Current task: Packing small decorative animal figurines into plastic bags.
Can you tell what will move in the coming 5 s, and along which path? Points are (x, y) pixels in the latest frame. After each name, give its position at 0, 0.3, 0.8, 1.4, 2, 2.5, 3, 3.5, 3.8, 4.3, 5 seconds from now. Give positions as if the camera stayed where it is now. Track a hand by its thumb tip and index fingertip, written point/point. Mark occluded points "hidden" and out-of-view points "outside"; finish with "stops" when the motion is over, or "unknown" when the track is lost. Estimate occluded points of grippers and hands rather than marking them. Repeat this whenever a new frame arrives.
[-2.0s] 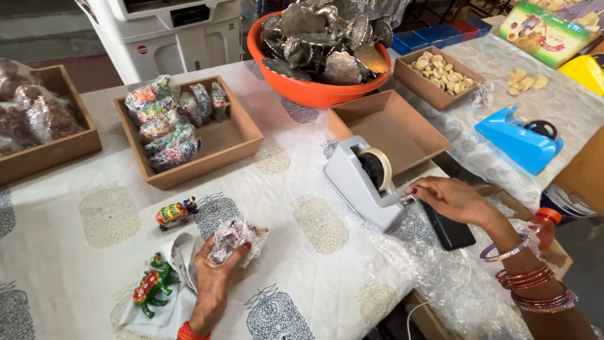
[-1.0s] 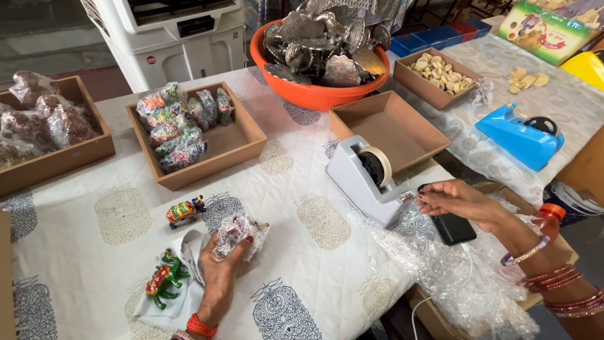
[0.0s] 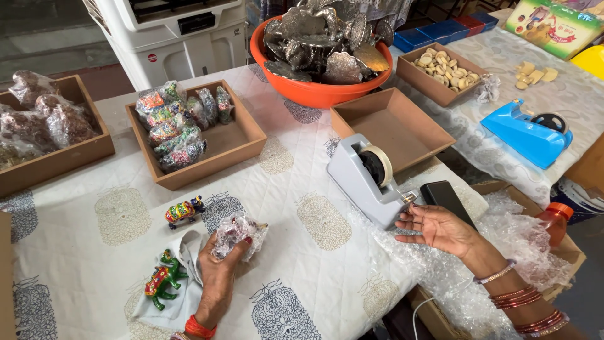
bubble-wrapped animal figurine: (239, 237) (241, 238) (240, 236) (244, 238) (249, 236) (250, 235) (257, 237) (258, 237) (251, 235) (197, 206) (173, 202)
left hand: (245, 242)/(240, 227) (247, 242)/(240, 226) (244, 241)/(240, 226) (254, 243)/(243, 231) (257, 243)/(246, 234) (260, 242)/(245, 236) (266, 245)/(251, 240) (266, 247)/(256, 231) (258, 242)/(229, 217) (201, 216)/(182, 200) (169, 221)/(152, 197)
right hand: (417, 206)/(408, 211) (417, 206)/(409, 209) (418, 222)/(411, 229) (283, 249)/(278, 248) (277, 232)/(270, 234) (271, 237)/(267, 231) (273, 237)/(275, 198) (283, 214)/(271, 209) (288, 193)/(277, 194) (209, 223)/(178, 178) (184, 194)/(172, 188)

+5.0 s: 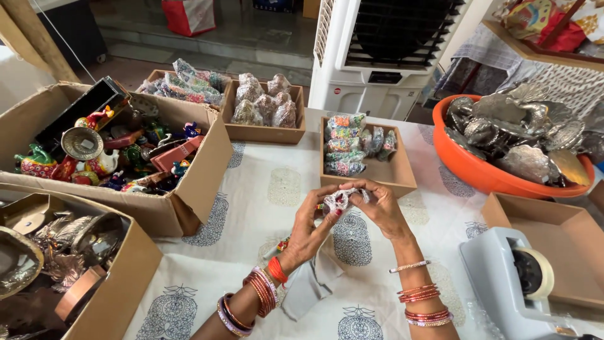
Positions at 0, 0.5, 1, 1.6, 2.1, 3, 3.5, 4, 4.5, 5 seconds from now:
bubble-wrapped animal figurine: (343, 200) (340, 203) (339, 202) (339, 205) (329, 208) (332, 207) (338, 207) (336, 206) (338, 203) (332, 199)
left hand: (338, 212)/(334, 189) (329, 205)/(331, 194) (335, 211)/(331, 184) (341, 210)/(320, 190) (321, 206)/(319, 196) (325, 204)/(325, 193) (327, 204)/(334, 201) (325, 199)/(332, 194) (332, 207)/(336, 187) (329, 202)/(326, 179)
right hand: (350, 198)/(344, 190) (346, 203)/(342, 194) (346, 204)/(344, 197) (344, 200)/(342, 194) (335, 207)/(335, 201) (338, 205)/(338, 200) (340, 205)/(340, 199) (337, 207)/(335, 200) (340, 203)/(342, 196) (341, 204)/(339, 197)

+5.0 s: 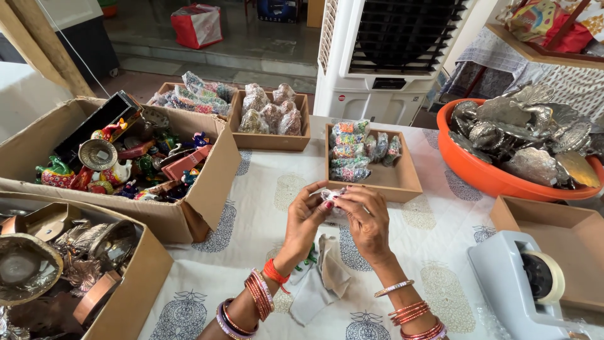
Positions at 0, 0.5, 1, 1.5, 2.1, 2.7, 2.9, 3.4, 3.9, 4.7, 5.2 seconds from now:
left hand: (330, 204)/(327, 182) (322, 198)/(331, 193) (324, 195)/(329, 189) (324, 195)/(330, 189) (326, 196)/(330, 191) (332, 204)/(331, 190) (335, 206)/(334, 192) (330, 203)/(340, 188) (330, 204)/(335, 201) (334, 213)/(339, 202) (326, 204)/(332, 191)
right hand: (342, 205)/(339, 199) (335, 207)/(336, 201) (352, 206)/(363, 171) (348, 201)/(357, 194) (354, 200)/(358, 195) (357, 200)/(357, 184) (356, 203)/(350, 192) (354, 202)/(351, 194) (356, 201)/(351, 193) (351, 202)/(348, 193) (337, 208)/(334, 195)

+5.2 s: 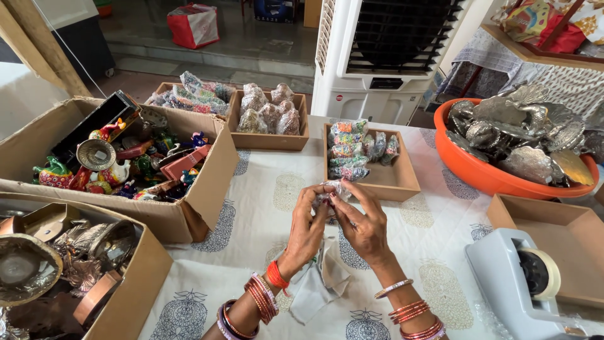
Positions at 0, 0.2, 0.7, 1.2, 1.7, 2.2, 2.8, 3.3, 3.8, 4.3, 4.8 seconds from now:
bubble-wrapped animal figurine: (331, 194) (332, 192) (330, 198) (323, 200) (320, 199) (323, 199) (321, 199) (321, 200) (320, 201) (324, 203) (359, 229)
left hand: (325, 203)/(330, 190) (325, 202)/(330, 189) (325, 199)/(325, 192) (320, 195)/(319, 190) (317, 194)/(317, 190) (321, 199)/(321, 192) (324, 199)/(324, 191) (323, 200)/(324, 191) (334, 208)/(322, 190) (328, 204)/(327, 196) (362, 231)/(363, 221)
right hand: (335, 207)/(332, 194) (336, 207)/(333, 196) (334, 217)/(332, 202) (340, 213)/(343, 202) (340, 206)/(335, 201) (337, 203)/(339, 203) (337, 206)/(340, 199) (339, 212)/(333, 196) (341, 211)/(326, 195) (364, 196)/(351, 183) (523, 225)/(518, 211)

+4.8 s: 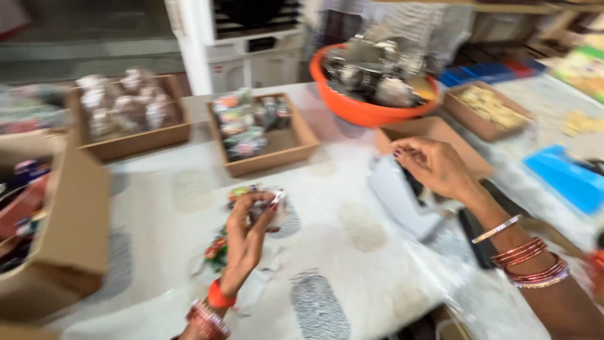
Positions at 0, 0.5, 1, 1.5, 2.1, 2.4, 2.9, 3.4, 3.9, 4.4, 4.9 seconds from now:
bubble-wrapped animal figurine: (269, 209) (311, 238) (308, 233) (310, 235) (306, 233) (304, 233) (307, 232) (305, 232) (307, 231) (312, 232) (313, 230)
left hand: (272, 210)/(271, 200) (313, 240)/(316, 231) (312, 240)/(305, 216) (313, 241)/(309, 234) (309, 238)/(306, 233) (308, 237)/(306, 232) (311, 236)/(308, 233) (309, 237)/(307, 230) (308, 239)/(300, 223) (310, 245)/(307, 227) (305, 248)/(313, 230)
right hand: (400, 159)/(395, 148) (454, 213)/(445, 214) (457, 218)/(448, 216) (481, 220)/(477, 220) (461, 231)/(454, 239) (454, 229)/(448, 234) (446, 241)/(437, 245) (430, 242)/(426, 242) (324, 242)/(322, 248) (323, 235)/(320, 243) (324, 233)/(322, 245)

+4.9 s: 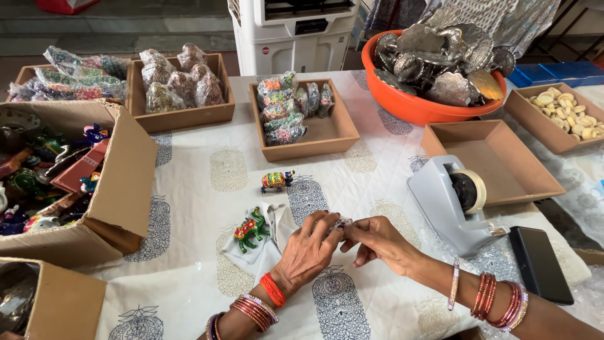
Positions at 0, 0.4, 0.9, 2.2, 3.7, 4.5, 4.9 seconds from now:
bubble-wrapped animal figurine: (337, 226) (337, 227) (329, 224) (316, 218) (334, 206) (337, 116) (321, 111)
left hand: (327, 243)/(337, 226) (332, 242)/(331, 221) (332, 233)/(319, 209) (314, 217)/(309, 206) (305, 211)/(306, 205) (312, 220)/(309, 209) (314, 217)/(311, 213)
right hand: (348, 229)/(345, 241) (348, 228)/(343, 237) (336, 228)/(341, 224) (326, 220)/(324, 198) (343, 211)/(340, 198) (353, 119)/(350, 108) (336, 111)/(328, 100)

